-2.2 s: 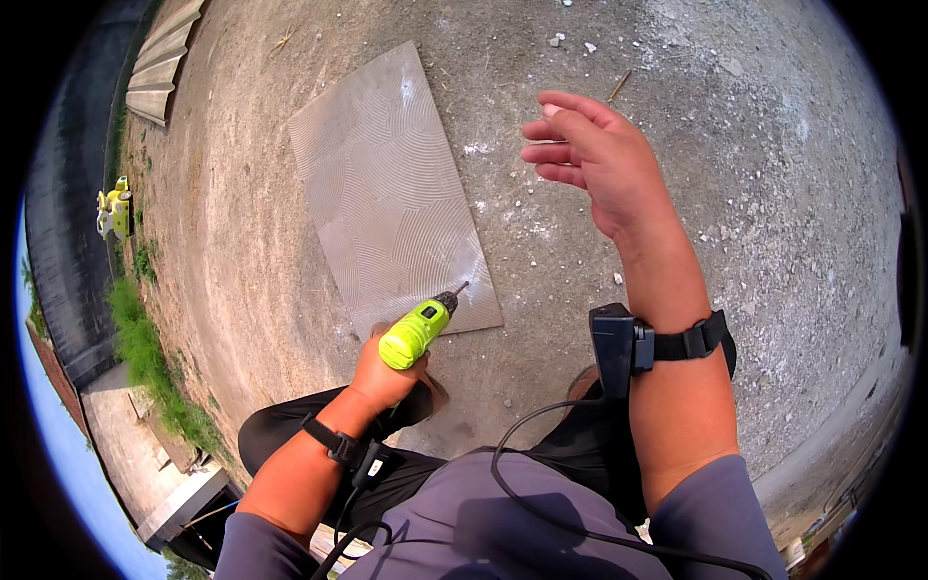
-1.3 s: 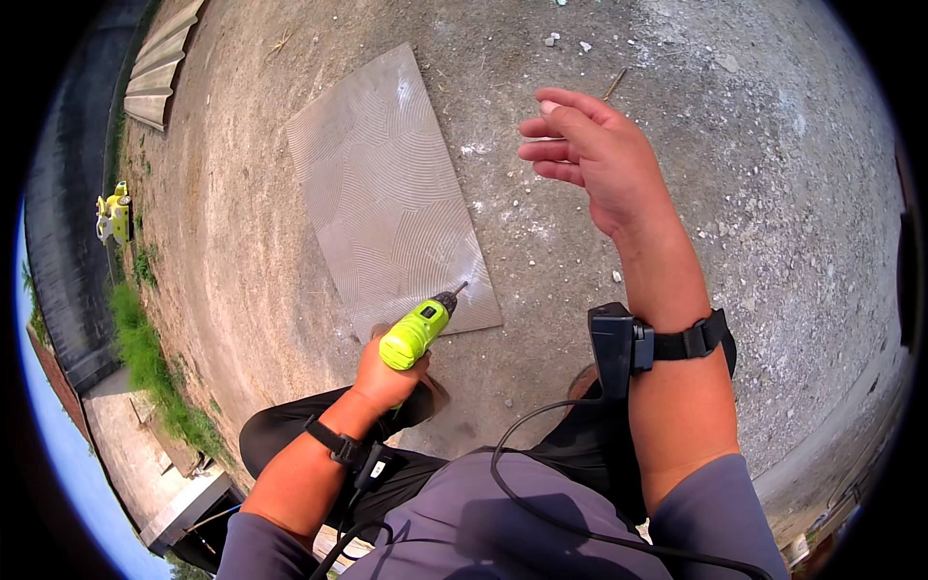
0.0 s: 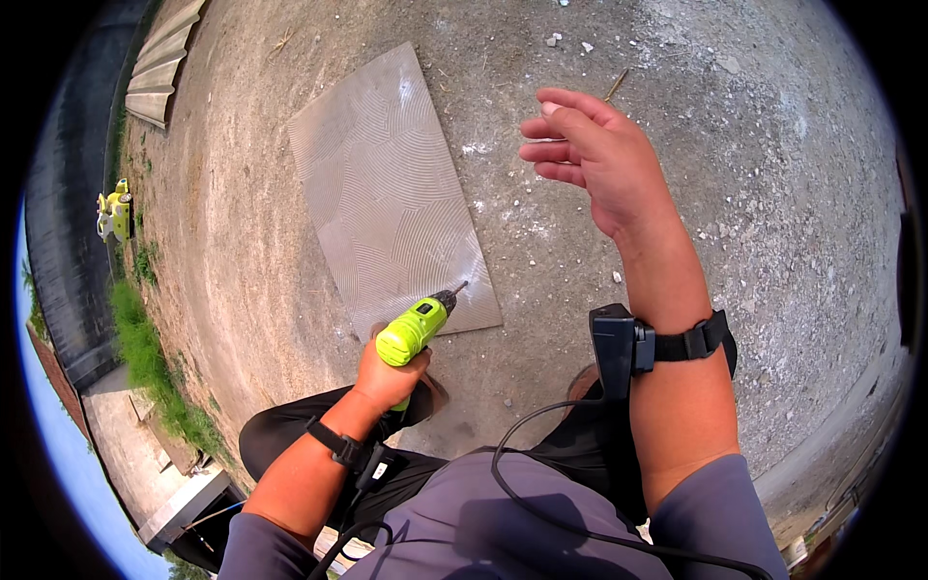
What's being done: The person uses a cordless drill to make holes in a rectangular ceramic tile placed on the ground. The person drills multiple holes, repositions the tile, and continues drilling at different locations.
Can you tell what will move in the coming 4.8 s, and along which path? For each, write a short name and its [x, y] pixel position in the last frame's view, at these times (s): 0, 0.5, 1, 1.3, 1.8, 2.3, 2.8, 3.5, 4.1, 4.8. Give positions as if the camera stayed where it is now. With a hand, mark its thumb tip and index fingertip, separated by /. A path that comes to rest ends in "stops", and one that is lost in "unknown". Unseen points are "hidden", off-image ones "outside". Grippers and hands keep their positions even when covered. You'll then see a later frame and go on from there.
lime green cordless drill: [412, 331] [411, 328] [405, 326] [393, 326] [379, 322] [319, 313] [321, 316] [332, 312] [319, 311] [403, 328]
left hand: [422, 352]/[418, 332] [429, 354]/[422, 334] [425, 356]/[422, 338] [416, 356]/[416, 339] [410, 347]/[407, 321] [335, 349]/[351, 293] [336, 358]/[357, 303] [353, 360]/[371, 304] [353, 349]/[359, 298] [423, 356]/[416, 339]
right hand: [551, 105]/[539, 98] [551, 104]/[539, 98] [550, 109]/[538, 100] [548, 113]/[536, 102] [550, 122]/[539, 111] [548, 157]/[538, 146] [540, 154]/[518, 133] [478, 218]/[461, 196] [496, 202]/[483, 187] [520, 171]/[513, 153]

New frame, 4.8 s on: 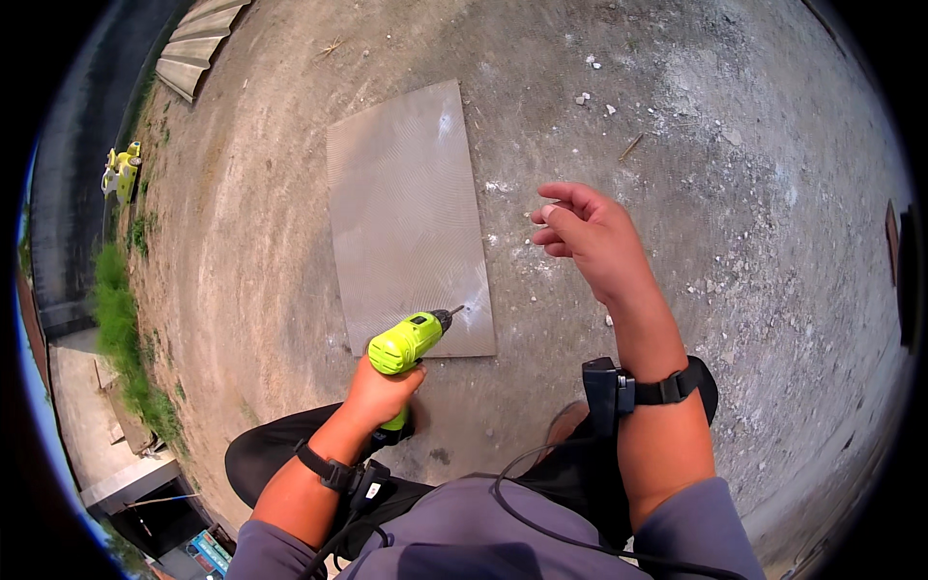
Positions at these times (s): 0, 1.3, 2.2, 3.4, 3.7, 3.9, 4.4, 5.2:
lime green cordless drill: [406, 341] [413, 342] [417, 346] [417, 347] [418, 346] [418, 346] [420, 348] [301, 321]

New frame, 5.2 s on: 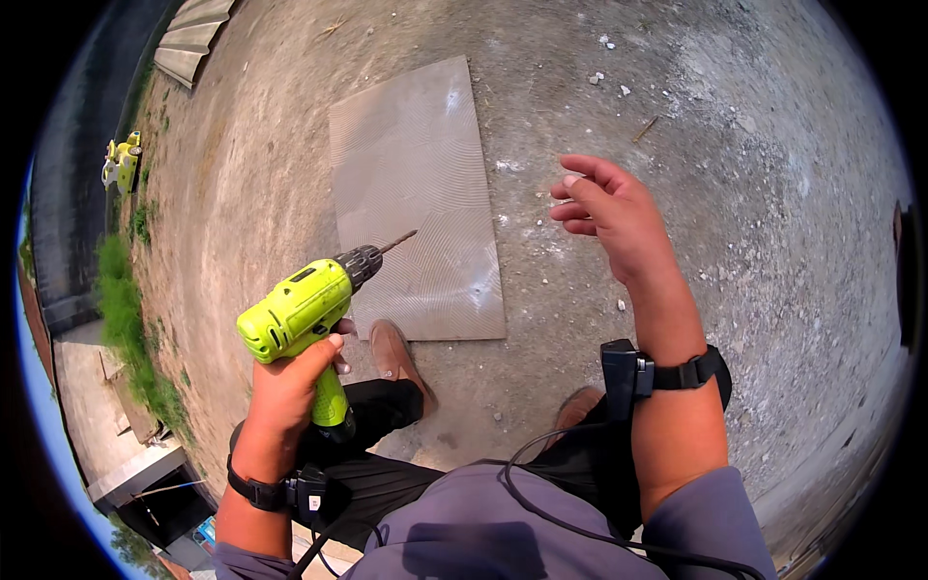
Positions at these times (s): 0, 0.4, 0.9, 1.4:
lime green cordless drill: [303, 309] [302, 308] [343, 326] [358, 473]
left hand: [338, 341]/[333, 305] [333, 333]/[331, 301] [370, 349]/[375, 328] [391, 499]/[398, 478]
right hand: [569, 175]/[561, 163] [569, 186]/[568, 171] [470, 349]/[476, 329] [359, 562]/[382, 531]

